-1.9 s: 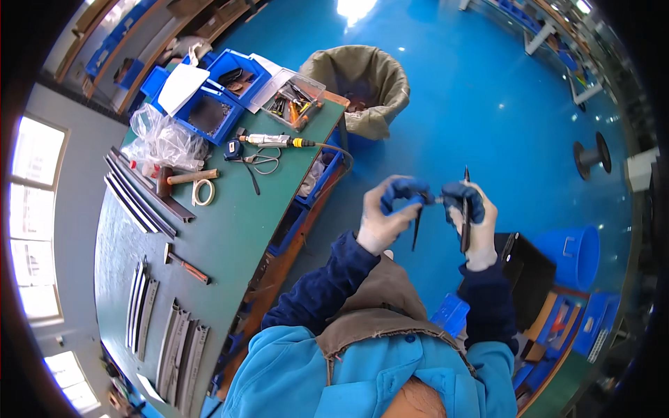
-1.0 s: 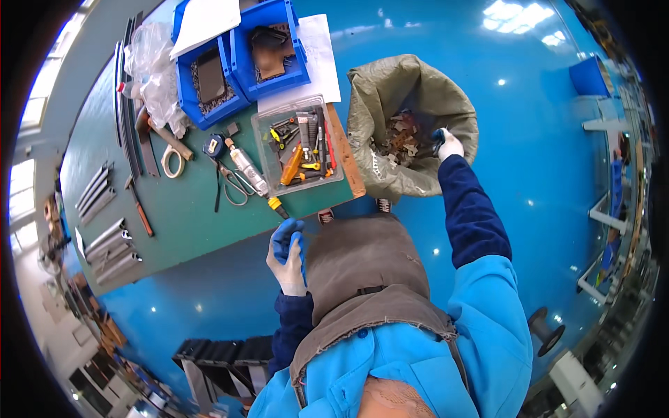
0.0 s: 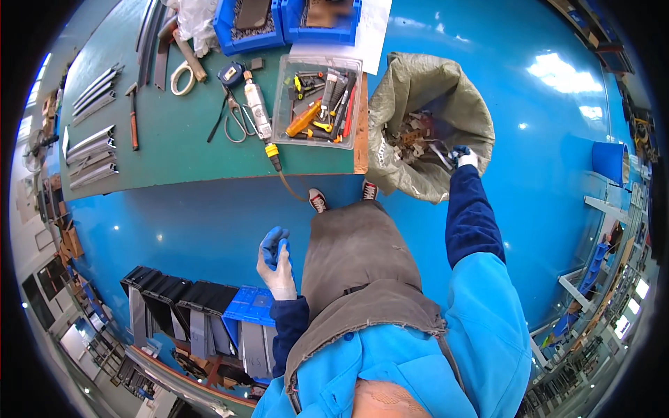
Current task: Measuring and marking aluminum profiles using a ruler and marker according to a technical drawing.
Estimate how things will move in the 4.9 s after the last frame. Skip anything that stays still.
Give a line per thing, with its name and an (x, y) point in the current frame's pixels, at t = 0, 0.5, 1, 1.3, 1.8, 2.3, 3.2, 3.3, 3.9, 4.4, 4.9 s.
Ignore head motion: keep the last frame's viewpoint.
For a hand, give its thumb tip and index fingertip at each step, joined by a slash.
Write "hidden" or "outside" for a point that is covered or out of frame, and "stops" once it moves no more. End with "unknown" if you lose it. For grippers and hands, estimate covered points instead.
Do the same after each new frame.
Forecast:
black marker pen: hidden hidden hidden (223, 124) (102, 192) (91, 153) (75, 190) (76, 192) (74, 205) (68, 196) (68, 193)
steel try square ruler: (439, 156) hidden hidden hidden hidden hidden (81, 165) (83, 164) (86, 169) (80, 172) (70, 180)
grey aluminum profile: (90, 140) (90, 140) (90, 140) (90, 140) (90, 140) (90, 140) (108, 172) (108, 174) (103, 175) (103, 161) (103, 161)
right hand: (456, 152)/(454, 150) (452, 180)/(454, 172) (471, 121)/(460, 112) (205, 122)/(208, 112) (97, 195)/(97, 191) (86, 155)/(88, 147) (76, 182)/(75, 176) (76, 184)/(77, 178) (76, 199)/(74, 194) (70, 194)/(68, 190) (70, 192)/(70, 188)

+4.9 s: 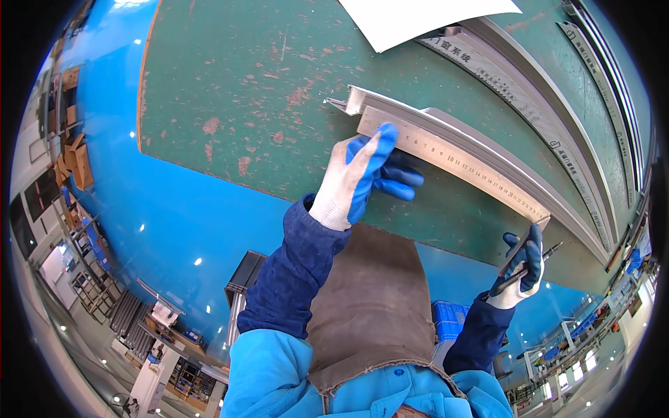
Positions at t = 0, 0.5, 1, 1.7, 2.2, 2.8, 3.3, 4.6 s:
black marker pen: (526, 270) (513, 247) (509, 249) (539, 211) (537, 214) (541, 206) (542, 203) (429, 147)
steel try square ruler: (465, 167) (446, 155) (444, 154) (425, 157) (432, 164) (431, 160) (432, 161) (391, 133)
grey aluminum profile: (507, 162) (507, 162) (507, 162) (491, 157) (491, 169) (495, 165) (492, 166) (517, 167)
left hand: (398, 151)/(401, 150) (368, 138)/(377, 137) (367, 131)/(379, 129) (363, 145)/(372, 144) (360, 147)/(353, 139) (361, 143)/(353, 135) (367, 135)/(366, 141) (367, 132)/(375, 137)
right hand: (519, 261)/(526, 248) (510, 230)/(520, 212) (508, 234)/(519, 214) (533, 212)/(539, 185) (529, 217)/(532, 189) (528, 220)/(536, 184) (526, 209)/(533, 182) (411, 150)/(384, 121)

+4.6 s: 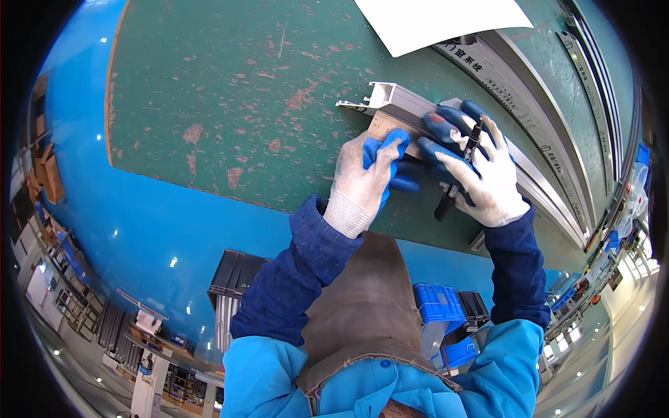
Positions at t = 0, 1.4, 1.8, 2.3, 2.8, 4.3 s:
black marker pen: (462, 167) (533, 186) (521, 213) (521, 208) (519, 208) (529, 180)
steel try square ruler: (416, 146) (431, 184) (424, 189) (423, 182) (413, 187) (413, 135)
grey aluminum profile: (520, 172) (503, 191) (499, 193) (499, 185) (492, 186) (511, 143)
grey mitred aluminum profile: (525, 171) (525, 171) (525, 171) (525, 171) (525, 171) (523, 130)
left hand: (390, 144)/(396, 149) (358, 166)/(356, 134) (347, 170)/(342, 192) (344, 154)/(349, 164) (342, 178)/(340, 145) (332, 102)/(317, 84)
right hand: (438, 166)/(418, 137) (523, 185)/(524, 163) (505, 204)/(515, 179) (503, 203)/(515, 174) (513, 204)/(517, 177) (516, 171)/(531, 145)

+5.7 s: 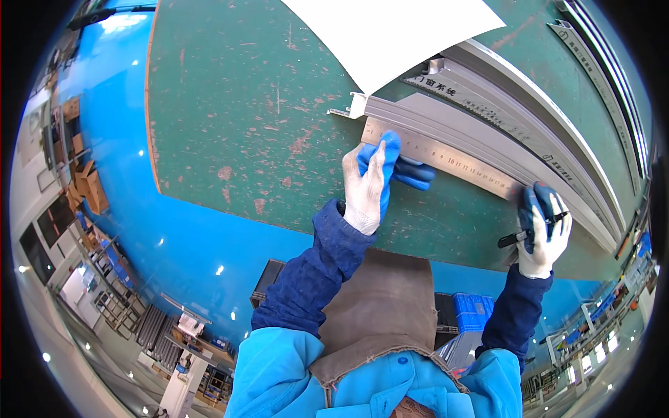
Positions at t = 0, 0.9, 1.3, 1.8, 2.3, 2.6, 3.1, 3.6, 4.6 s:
black marker pen: (531, 230) (533, 217) (531, 215) (555, 227) (507, 190) (503, 186) stops
steel try square ruler: (460, 165) (460, 158) (456, 158) (457, 160) (452, 156) stops
left hand: (380, 150)/(379, 148) (395, 142)/(400, 156) (382, 143)/(386, 160) (370, 141)/(380, 143) (374, 133)/(392, 144) (367, 141)/(375, 147) (367, 143)/(373, 159) (377, 144)/(378, 153) (372, 143)/(375, 152)
right hand: (518, 209)/(524, 190) (526, 197)/(526, 176) (521, 197)/(524, 176) (546, 222)/(554, 184) (471, 160)/(483, 154) (476, 159)/(481, 147) (472, 160)/(479, 148) (472, 159)/(480, 147) (473, 154)/(481, 150)

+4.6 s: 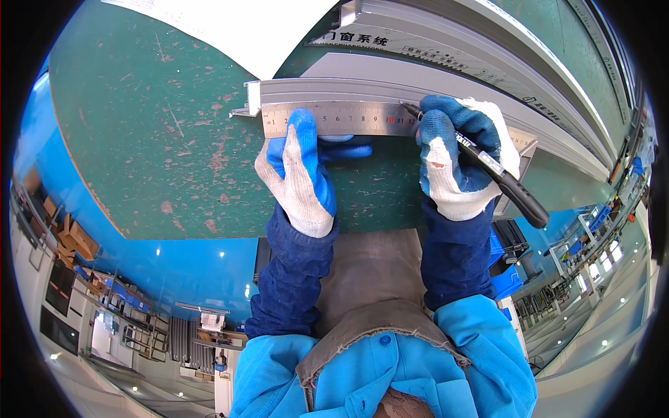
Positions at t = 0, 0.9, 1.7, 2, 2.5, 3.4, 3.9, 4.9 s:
black marker pen: (477, 157) (546, 184) (545, 175) (554, 180) stops
steel try square ruler: (400, 120) (485, 138) stops
left hand: (298, 129)/(308, 134) (411, 135)/(414, 146) (412, 126)/(413, 135) (391, 132)/(393, 137) (393, 124)/(398, 123) (376, 128)/(381, 134) (386, 131)/(378, 133) (389, 132)/(375, 145)
right hand: (430, 120)/(441, 112) (534, 152)/(539, 143) (534, 148)/(537, 138) (546, 153)/(551, 146) (540, 157)/(545, 152) (552, 162)/(555, 157) (555, 159)/(556, 150) (539, 156)/(544, 148)

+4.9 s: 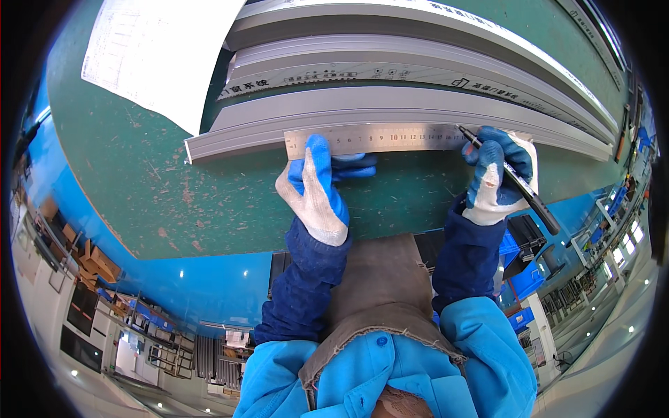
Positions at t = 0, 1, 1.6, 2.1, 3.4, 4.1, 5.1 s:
black marker pen: (510, 176) (501, 169) (501, 168) (491, 165) (491, 164) (558, 178) (556, 168)
steel try square ruler: (411, 137) (411, 137) (413, 137) (410, 136) (409, 136) (502, 145) (500, 139)
left hand: (317, 152)/(315, 165) (309, 142)/(331, 157) (314, 151)/(327, 155) (308, 143)/(331, 155) (309, 146)/(323, 147) (442, 140)/(448, 154) (436, 132)/(443, 144)
right hand: (485, 145)/(491, 134) (467, 140)/(471, 129) (468, 137)/(472, 130) (452, 135)/(455, 123) (450, 136)/(457, 125) (546, 153)/(549, 149) (537, 146)/(541, 138)

